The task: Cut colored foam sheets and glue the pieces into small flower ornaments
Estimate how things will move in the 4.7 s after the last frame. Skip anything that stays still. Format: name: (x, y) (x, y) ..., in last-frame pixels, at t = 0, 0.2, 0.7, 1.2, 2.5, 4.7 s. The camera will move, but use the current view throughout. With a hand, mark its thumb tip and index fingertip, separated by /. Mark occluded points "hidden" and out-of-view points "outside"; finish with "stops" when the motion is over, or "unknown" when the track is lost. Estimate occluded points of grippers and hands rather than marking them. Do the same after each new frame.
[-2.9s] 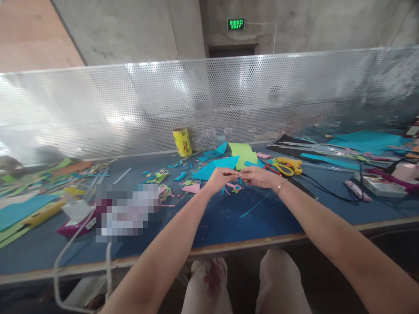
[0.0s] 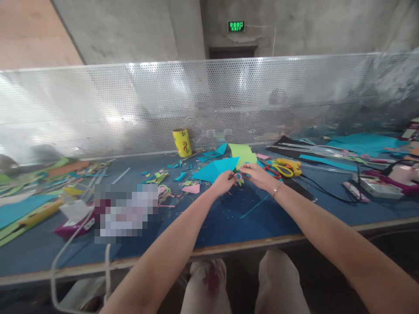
right hand: (239, 170)/(241, 172) (239, 169)/(241, 171) (239, 167)/(242, 170) (238, 170)/(240, 166) (241, 166)/(239, 164) (251, 167)/(249, 172)

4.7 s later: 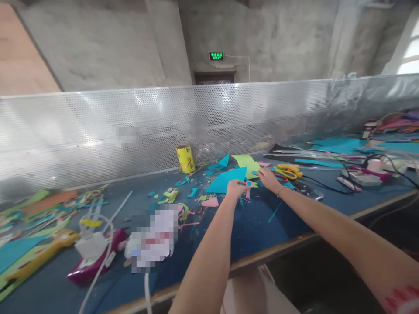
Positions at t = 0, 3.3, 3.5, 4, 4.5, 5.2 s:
small pink, blue and green foam flower ornament: (249, 186) (254, 200) (254, 200) (254, 200) hidden hidden
thin blue foam strip: (274, 213) (274, 213) (274, 213) (274, 213) (274, 213) (275, 200)
right hand: (258, 174)/(257, 179) (278, 212)/(271, 215) (275, 209)/(270, 211) (278, 205)/(272, 206) (279, 193)/(274, 192) (272, 172)/(272, 174)

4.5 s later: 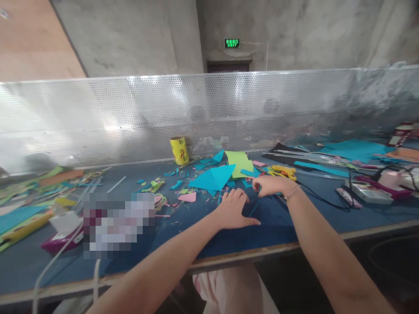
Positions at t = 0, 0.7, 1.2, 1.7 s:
left hand: (258, 222)/(247, 204) (247, 210)/(244, 209) (246, 208)/(244, 209) (246, 197)/(245, 192)
right hand: (262, 197)/(257, 196) (261, 174)/(262, 175) (268, 204)/(267, 203) (254, 192)/(254, 193)

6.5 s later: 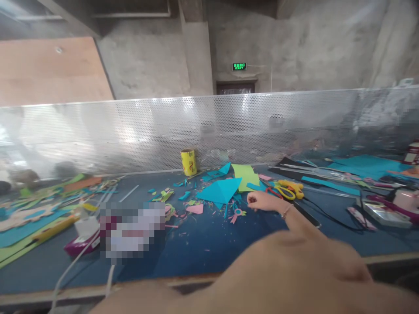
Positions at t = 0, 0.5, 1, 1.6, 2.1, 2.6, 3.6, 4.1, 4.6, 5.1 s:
scissors with red and yellow handles: (280, 191) (280, 191) (280, 191) (280, 191) (276, 196) (269, 194) (253, 188) (257, 184) (255, 185) (250, 186)
right hand: (249, 206)/(251, 206) (250, 206)/(251, 206) (248, 204)/(248, 204) (246, 204)/(246, 205) (263, 187)/(265, 187) unknown

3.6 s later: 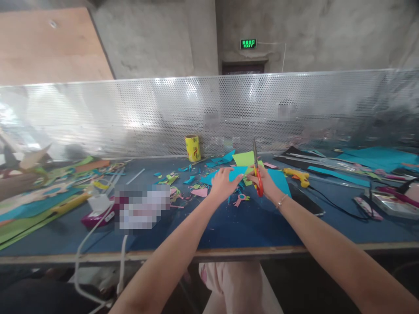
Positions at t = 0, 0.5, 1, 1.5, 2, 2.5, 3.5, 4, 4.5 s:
scissors with red and yellow handles: (258, 175) (262, 172) (260, 172) (255, 173) (258, 177) (250, 184) (249, 185) (239, 184) (237, 186)
right hand: (247, 177)/(250, 170) (250, 174)/(255, 169) (250, 174)/(253, 169) (245, 178)/(249, 171) (247, 176)/(250, 173) (241, 186)/(243, 186) (241, 188)/(242, 183) (234, 190)/(234, 178) (237, 190)/(231, 181)

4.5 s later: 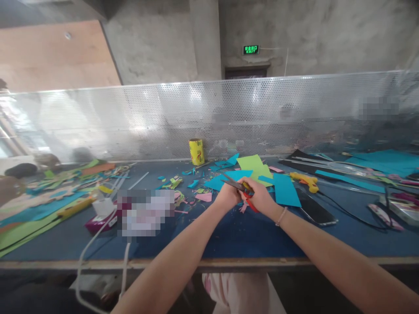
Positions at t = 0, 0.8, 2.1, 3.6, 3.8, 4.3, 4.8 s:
scissors with red and yellow handles: (244, 191) (262, 181) (257, 181) (255, 180) (256, 182) (257, 180) (254, 183)
left hand: (242, 192)/(244, 192) (235, 179)/(235, 181) (229, 171)/(229, 173) (238, 176)/(233, 177) (238, 175)/(234, 177) (245, 183)/(241, 182) (231, 171)/(229, 171)
right hand: (243, 195)/(237, 185) (251, 179)/(253, 174) (249, 181)/(253, 183) (245, 184)/(248, 180) (246, 185)/(248, 179) (247, 183)/(249, 177) (243, 185)/(246, 185)

